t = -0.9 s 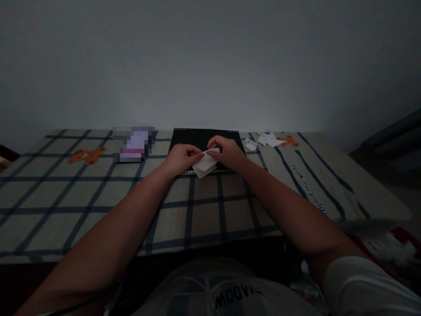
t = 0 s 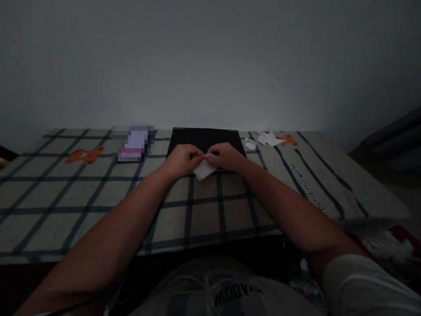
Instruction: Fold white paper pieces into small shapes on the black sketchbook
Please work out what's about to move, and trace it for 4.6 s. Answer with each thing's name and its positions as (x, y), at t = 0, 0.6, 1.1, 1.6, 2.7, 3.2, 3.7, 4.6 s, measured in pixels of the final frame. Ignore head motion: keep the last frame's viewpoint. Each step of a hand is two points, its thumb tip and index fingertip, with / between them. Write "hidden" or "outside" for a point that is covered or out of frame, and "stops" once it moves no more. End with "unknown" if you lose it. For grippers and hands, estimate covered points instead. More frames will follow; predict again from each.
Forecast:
white folded paper: (205, 167) (206, 161) (206, 159) (202, 146) (209, 147) stops
left hand: (205, 157)/(204, 159) (203, 154)/(200, 157) (201, 152)/(200, 155) (195, 148)/(191, 142) (206, 165)/(207, 156) (206, 166)/(207, 154) (206, 166)/(208, 155) (211, 177)/(211, 157)
right hand: (208, 159)/(206, 159) (212, 155)/(205, 152) (209, 148)/(207, 146) (211, 150)/(210, 142) (217, 146)/(216, 145) (216, 141)/(215, 144) (219, 145)/(217, 146) (217, 150)/(216, 153)

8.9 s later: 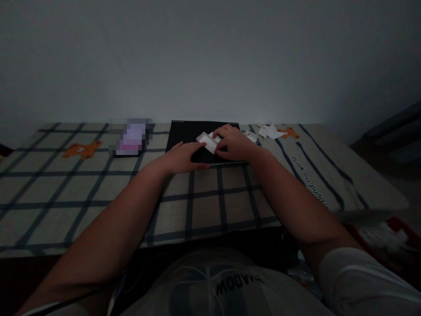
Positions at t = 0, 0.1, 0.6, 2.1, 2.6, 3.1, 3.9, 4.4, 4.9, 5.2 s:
left hand: (208, 167)/(206, 144) (208, 166)/(206, 144) (211, 170)/(210, 148) (218, 169)/(212, 148) (219, 168)/(212, 151) (218, 164)/(210, 147) (207, 155)/(208, 152) (204, 156)/(207, 152) (203, 159)/(205, 151) (203, 159)/(204, 150)
right hand: (217, 152)/(216, 154) (217, 152)/(216, 154) (217, 152)/(217, 155) (214, 148)/(213, 146) (212, 149)/(213, 144) (211, 151)/(212, 142) (217, 139)/(210, 132) (211, 144)/(203, 136) (209, 149)/(203, 141) (209, 151)/(203, 142)

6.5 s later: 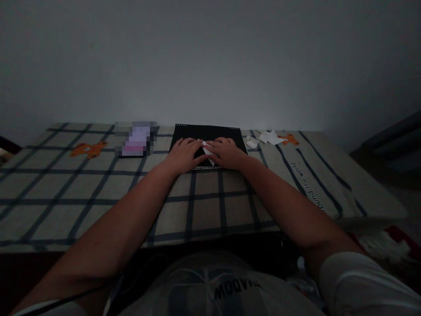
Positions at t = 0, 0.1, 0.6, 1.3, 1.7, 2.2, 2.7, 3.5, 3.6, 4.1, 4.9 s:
left hand: (208, 155)/(205, 145) (207, 155)/(204, 144) (207, 155)/(204, 142) (209, 160)/(204, 142) (207, 157)/(206, 145) (207, 157)/(206, 146) (209, 159)/(205, 146) (210, 168)/(205, 145) (209, 161)/(205, 146) (211, 163)/(205, 145) (210, 158)/(206, 145)
right hand: (209, 156)/(203, 146) (208, 156)/(202, 145) (211, 153)/(204, 148) (210, 166)/(205, 147) (208, 158)/(203, 146) (212, 151)/(207, 151) (210, 154)/(207, 151) (211, 161)/(208, 151) (210, 160)/(208, 151) (211, 160)/(209, 153) (209, 152)/(205, 147)

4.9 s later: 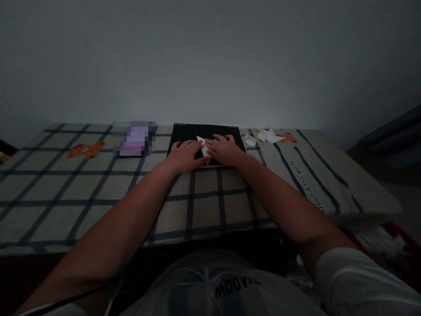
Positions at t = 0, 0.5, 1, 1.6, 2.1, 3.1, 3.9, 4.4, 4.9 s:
white folded paper: (205, 147) (208, 148) (209, 148) (213, 132) (205, 147) stops
left hand: (210, 157)/(205, 145) (208, 159)/(204, 145) (208, 163)/(208, 151) (206, 150)/(208, 143) (202, 151)/(204, 149) (204, 156)/(205, 151) (203, 148)/(200, 131) (203, 151)/(204, 132) (202, 153)/(205, 133)
right hand: (209, 151)/(204, 146) (212, 151)/(216, 155) (215, 146)/(217, 142) (225, 130)/(219, 129) (210, 156)/(206, 157) (215, 151)/(212, 152) (213, 150)/(208, 151) (212, 145)/(209, 147) (212, 141)/(212, 142)

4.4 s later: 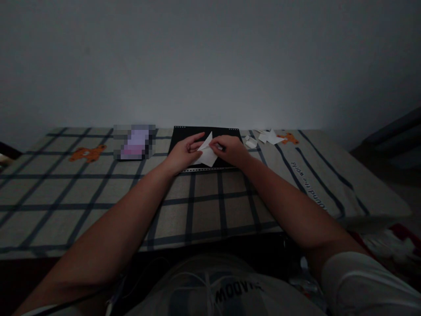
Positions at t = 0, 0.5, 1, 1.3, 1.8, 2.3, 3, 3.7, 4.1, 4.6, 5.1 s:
left hand: (203, 154)/(204, 133) (202, 155)/(204, 135) (205, 150)/(204, 136) (203, 150)/(202, 138) (203, 153)/(204, 143) (204, 152)/(205, 152) (202, 150)/(202, 151) (204, 153)/(204, 153) (198, 146)/(196, 139) (203, 151)/(204, 149) (203, 157)/(208, 154)
right hand: (212, 147)/(209, 149) (212, 143)/(212, 144) (211, 143)/(214, 144) (211, 144)/(215, 145) (211, 146)/(213, 144) (210, 145)/(212, 146) (207, 147)/(211, 138) (212, 151)/(207, 141) (209, 148)/(210, 136) (218, 145)/(216, 141) (217, 146)/(217, 145)

